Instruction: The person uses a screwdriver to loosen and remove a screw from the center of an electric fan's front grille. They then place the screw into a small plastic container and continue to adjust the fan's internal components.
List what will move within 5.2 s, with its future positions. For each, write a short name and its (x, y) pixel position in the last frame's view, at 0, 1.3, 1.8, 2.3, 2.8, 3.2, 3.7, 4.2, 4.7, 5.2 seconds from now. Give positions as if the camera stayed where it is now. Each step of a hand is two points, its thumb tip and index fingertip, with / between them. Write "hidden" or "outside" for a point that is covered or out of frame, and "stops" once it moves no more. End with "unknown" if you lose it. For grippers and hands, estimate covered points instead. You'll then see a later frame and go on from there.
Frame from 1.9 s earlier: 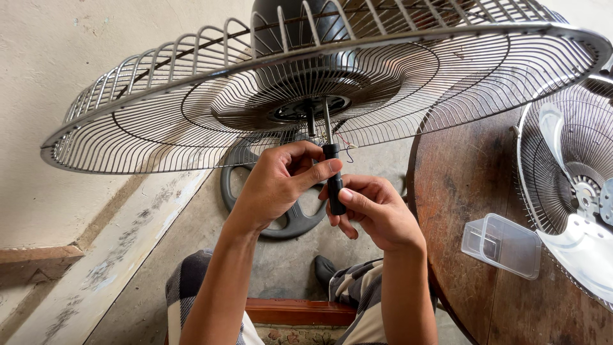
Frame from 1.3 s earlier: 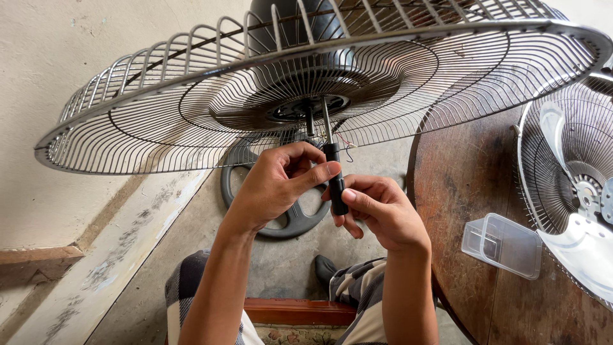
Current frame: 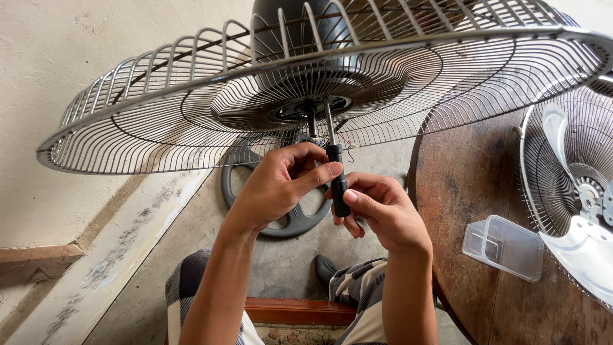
black-handled screwdriver: (336, 163) (337, 162) (338, 162) (332, 158) (327, 154) (326, 159) (328, 165) (328, 161) stops
left hand: (335, 170)/(331, 174) (336, 168)/(340, 170) (339, 162)/(334, 165) (331, 152)/(332, 157) (335, 160)/(331, 164) (334, 163)/(329, 170) (335, 167)/(330, 179) (335, 164)/(331, 171) (331, 165)/(326, 169) (329, 163)/(328, 170)
right hand: (350, 193)/(338, 195) (352, 188)/(336, 193) (349, 190)/(339, 194) (348, 185)/(326, 183) (337, 182)/(323, 184) (336, 187)/(322, 189) (341, 184)/(324, 191) (341, 186)/(325, 185) (344, 183)/(325, 177) (343, 193)/(322, 190)

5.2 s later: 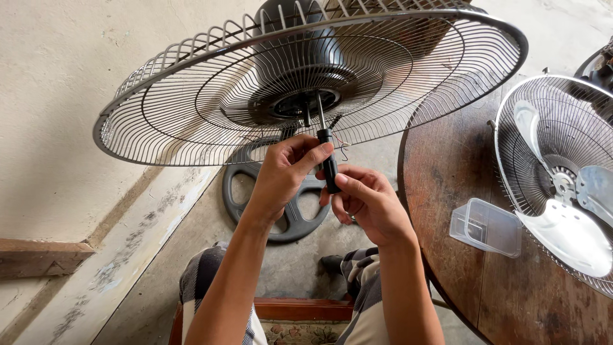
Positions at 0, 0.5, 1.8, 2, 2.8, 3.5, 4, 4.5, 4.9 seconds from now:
right hand: (342, 175)/(323, 175) (338, 176)/(324, 176) (338, 176)/(329, 173) (338, 178)/(332, 175) (341, 179)/(321, 177) (337, 180)/(329, 176) (334, 181)/(331, 179) (329, 184)/(328, 178) (329, 183)/(328, 176)

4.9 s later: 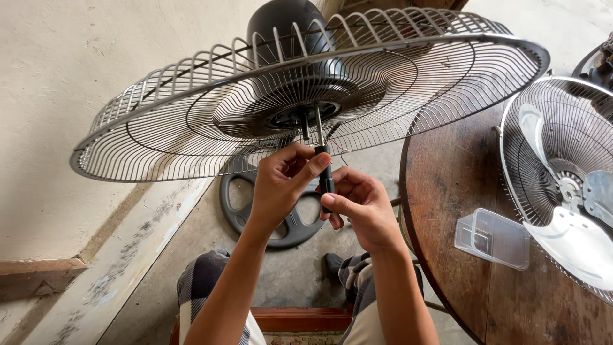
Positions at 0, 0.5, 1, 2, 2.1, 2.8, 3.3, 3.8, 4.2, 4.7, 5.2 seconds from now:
right hand: (325, 196)/(324, 188) (336, 194)/(320, 187) (335, 196)/(324, 185) (335, 193)/(324, 185) (336, 194)/(325, 185) (339, 191)/(314, 187) (333, 195)/(321, 191) stops

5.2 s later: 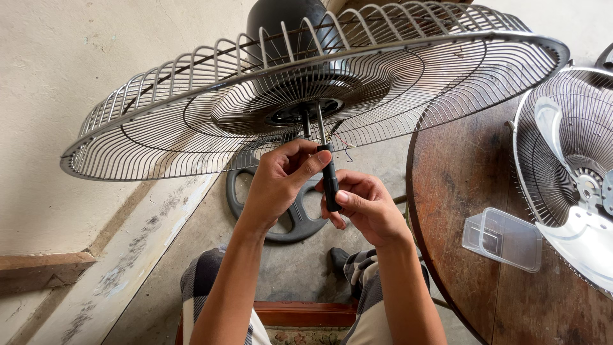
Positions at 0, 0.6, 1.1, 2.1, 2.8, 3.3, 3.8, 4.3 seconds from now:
left hand: (325, 157)/(326, 159) (322, 156)/(326, 157) (326, 161)/(329, 158) (324, 158)/(329, 153) (299, 109)/(310, 130) (307, 100)/(317, 117) (310, 101)/(322, 115) (311, 100)/(326, 116)
right hand: (339, 193)/(328, 190) (343, 190)/(328, 186) (342, 190)/(329, 187) (343, 190)/(333, 187) (345, 189)/(329, 186) (357, 185)/(338, 181) (353, 191)/(342, 186) (350, 193)/(343, 186)

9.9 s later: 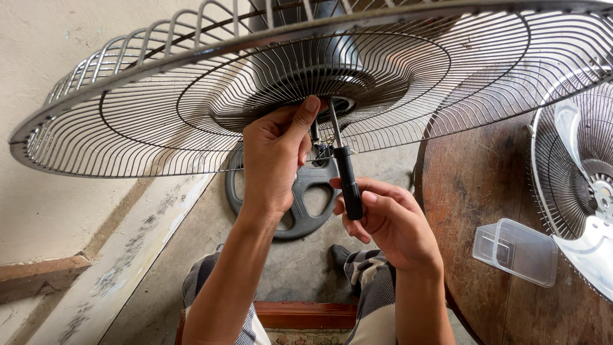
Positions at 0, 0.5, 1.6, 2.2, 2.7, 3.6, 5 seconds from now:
right hand: (370, 196)/(342, 182) (362, 200)/(343, 183) (356, 203)/(346, 182) (366, 199)/(338, 188) (364, 202)/(345, 188) (360, 205)/(349, 184) (358, 198)/(346, 184)

